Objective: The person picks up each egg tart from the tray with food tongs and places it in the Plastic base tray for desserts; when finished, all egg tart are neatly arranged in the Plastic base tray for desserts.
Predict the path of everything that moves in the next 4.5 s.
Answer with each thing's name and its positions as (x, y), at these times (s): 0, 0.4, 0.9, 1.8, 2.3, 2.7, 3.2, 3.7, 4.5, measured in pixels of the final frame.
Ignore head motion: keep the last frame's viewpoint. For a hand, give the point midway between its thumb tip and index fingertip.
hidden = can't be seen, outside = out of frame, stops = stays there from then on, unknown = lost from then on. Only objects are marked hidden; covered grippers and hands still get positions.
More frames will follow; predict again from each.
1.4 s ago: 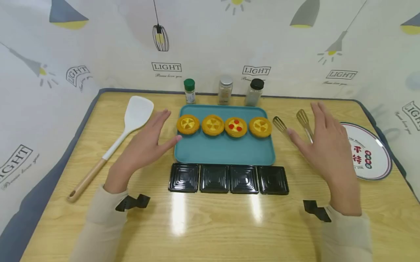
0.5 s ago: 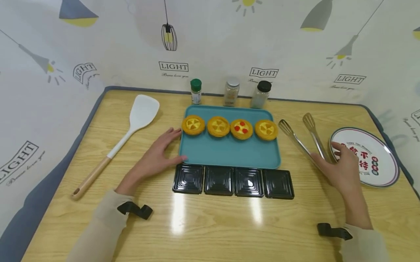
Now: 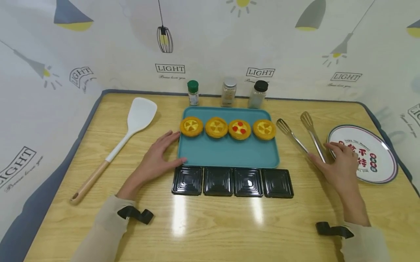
metal food tongs: (306, 143) (307, 144) (312, 138) (296, 145) (293, 144) (293, 143) (295, 139) (229, 177) (221, 184)
egg tart with yellow fruit: (264, 130) (264, 130) (264, 130) (264, 130) (264, 130) (264, 129) (263, 123) (194, 168) (188, 179)
right hand: (314, 148) (310, 150) (316, 147) (300, 152) (297, 151) (297, 150) (299, 150) (241, 178) (232, 183)

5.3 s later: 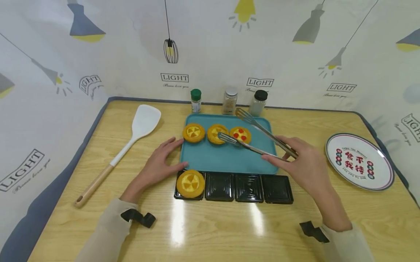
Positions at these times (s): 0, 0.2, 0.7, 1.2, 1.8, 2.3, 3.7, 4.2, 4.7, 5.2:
metal food tongs: (262, 140) (269, 139) (270, 143) (267, 145) (267, 145) (267, 145) (258, 177) (255, 185) (262, 159) (245, 136)
egg tart with red fruit: (240, 136) (240, 136) (240, 136) (240, 136) (240, 136) (241, 136) (221, 174) (219, 182) stops
right hand: (267, 148) (274, 145) (276, 148) (273, 150) (273, 150) (273, 151) (268, 180) (264, 187) (267, 165) (253, 144)

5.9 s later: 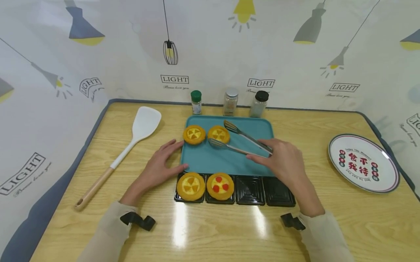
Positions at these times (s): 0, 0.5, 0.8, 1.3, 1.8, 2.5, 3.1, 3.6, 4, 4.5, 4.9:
metal food tongs: (243, 143) (244, 143) (243, 143) (244, 141) (271, 150) (292, 190) (293, 197) (293, 197) (285, 180) (237, 142) (219, 142)
egg tart with yellow fruit: (219, 136) (219, 136) (219, 136) (219, 133) (233, 136) (249, 176) (250, 186) stops
right hand: (251, 149) (251, 150) (251, 150) (252, 147) (275, 156) (299, 195) (299, 202) (298, 202) (291, 184) (245, 150) (227, 146)

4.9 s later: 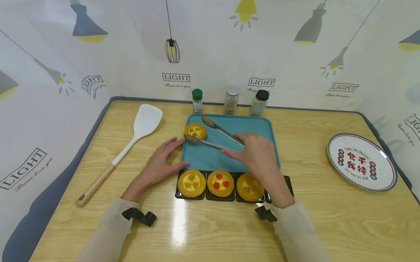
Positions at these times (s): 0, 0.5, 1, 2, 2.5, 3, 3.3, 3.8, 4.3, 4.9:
metal food tongs: (220, 140) (218, 140) (218, 141) (236, 140) (313, 176) (327, 203) (326, 204) (328, 205) (320, 148) (311, 146)
egg tart with yellow fruit: (195, 132) (195, 132) (195, 132) (207, 127) (268, 157) (280, 181) (280, 183) stops
right hand: (227, 144) (225, 146) (225, 146) (243, 146) (317, 183) (330, 208) (329, 210) (332, 209) (324, 158) (312, 153)

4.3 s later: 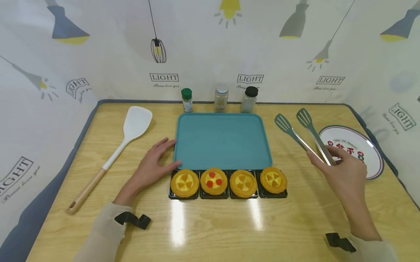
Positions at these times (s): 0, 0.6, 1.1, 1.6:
metal food tongs: (309, 141) (301, 140) (300, 141) (298, 142)
right hand: (313, 151) (302, 147) (301, 148) (298, 151)

